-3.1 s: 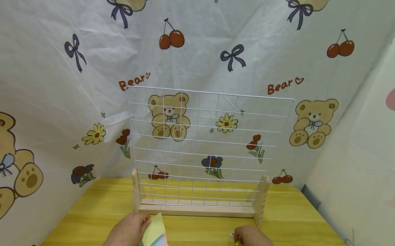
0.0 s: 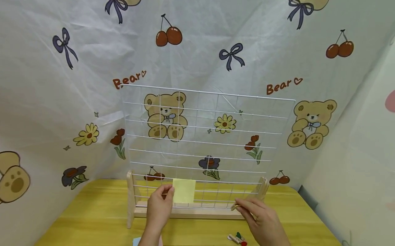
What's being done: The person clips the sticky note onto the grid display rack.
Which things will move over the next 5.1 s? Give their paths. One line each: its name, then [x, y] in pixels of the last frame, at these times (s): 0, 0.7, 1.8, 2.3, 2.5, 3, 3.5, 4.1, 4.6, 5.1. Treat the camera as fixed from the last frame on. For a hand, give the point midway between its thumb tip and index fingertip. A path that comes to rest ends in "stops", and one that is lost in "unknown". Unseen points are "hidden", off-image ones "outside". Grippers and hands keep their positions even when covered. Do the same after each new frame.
wooden clip with yellow ornament: [235, 206] [203, 186] [187, 179] stops
left hand: [176, 188] [174, 188] [175, 188] [175, 188] [176, 188] [173, 186] [172, 186] [171, 184] [172, 184] [166, 203]
right hand: [238, 207] [208, 186] [192, 180] [192, 179] [190, 179] [191, 177] [198, 179] [206, 195] [226, 215] [246, 229]

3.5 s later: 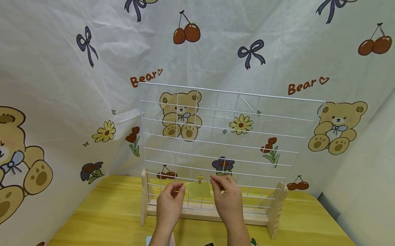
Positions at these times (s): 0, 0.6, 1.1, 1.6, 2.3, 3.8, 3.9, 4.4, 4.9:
blue sticky note: [149, 241] [149, 241] [149, 241] [149, 241] outside [160, 243] [160, 240] [169, 229] [185, 218]
wooden clip with green ornament: [254, 242] [254, 242] [254, 242] [254, 242] [254, 242] [253, 237] [253, 237] [252, 230] [254, 223]
left hand: [186, 187] [186, 184] [186, 186] [180, 204] [155, 244] [153, 229] [153, 226] [159, 218] [172, 209]
right hand: [213, 181] [221, 198] [242, 220] [262, 237] [260, 241] [254, 242] [253, 241] [254, 234] [257, 223]

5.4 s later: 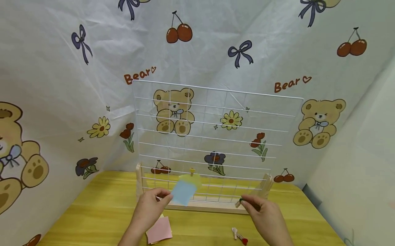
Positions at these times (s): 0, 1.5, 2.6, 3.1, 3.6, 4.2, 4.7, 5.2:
blue sticky note: [183, 193] [214, 185] stops
wooden clip with green ornament: [239, 202] [231, 196] [224, 176] [221, 176] stops
left hand: [175, 197] [208, 192] [210, 193] [210, 194] [210, 193] [205, 192] [205, 188] [203, 184]
right hand: [245, 202] [235, 196] [227, 177] [226, 176] [225, 175] [226, 174] [226, 177] [226, 186]

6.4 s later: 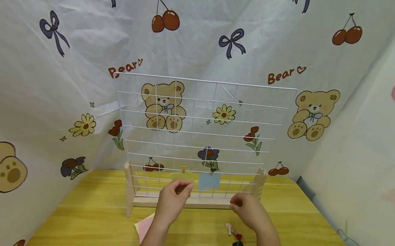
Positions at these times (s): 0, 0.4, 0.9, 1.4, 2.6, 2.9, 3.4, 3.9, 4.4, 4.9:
wooden clip with red heart: [237, 235] [237, 235] [237, 235] [235, 233] [232, 222] stops
left hand: [195, 186] [185, 197] [150, 226] [143, 230] [142, 213] [143, 213] [149, 228] [150, 228] [151, 228] [150, 222]
right hand: [233, 207] [235, 216] [240, 232] [240, 237] [237, 225] [237, 224] stops

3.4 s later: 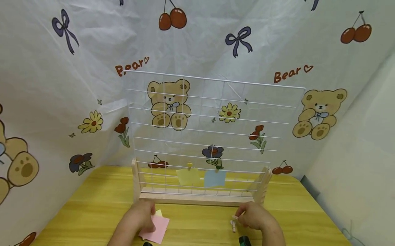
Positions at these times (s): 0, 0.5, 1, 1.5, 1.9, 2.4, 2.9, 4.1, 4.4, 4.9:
pink sticky note: [155, 228] [155, 229] [155, 228] [155, 222] [154, 219] [157, 199] [155, 178] [166, 154] [169, 154] [172, 153]
wooden clip with red heart: [236, 218] [236, 218] [235, 218] [235, 217] [235, 217] [235, 216] [235, 215] [234, 207] [232, 207] [224, 202]
left hand: [155, 224] [156, 224] [156, 224] [156, 218] [157, 212] [158, 191] [155, 179] [160, 162] [162, 163] [165, 163]
right hand: [241, 221] [239, 221] [238, 220] [239, 221] [239, 220] [239, 219] [238, 216] [235, 205] [233, 205] [224, 200]

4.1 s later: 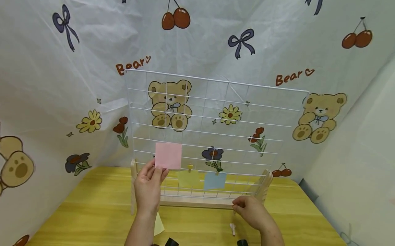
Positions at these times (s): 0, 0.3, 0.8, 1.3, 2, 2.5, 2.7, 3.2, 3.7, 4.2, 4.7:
wooden clip with red heart: [235, 210] [233, 210] [225, 204] [207, 196] [185, 151] [176, 141] stops
left hand: [161, 163] [163, 164] [166, 165] [166, 165] [165, 165] [165, 165] [166, 165] [165, 165] [162, 165] [156, 162] [171, 182]
right hand: [235, 208] [234, 208] [225, 203] [209, 195] [189, 151] [178, 139] [178, 139] [177, 140] [181, 143] [232, 198] [239, 222]

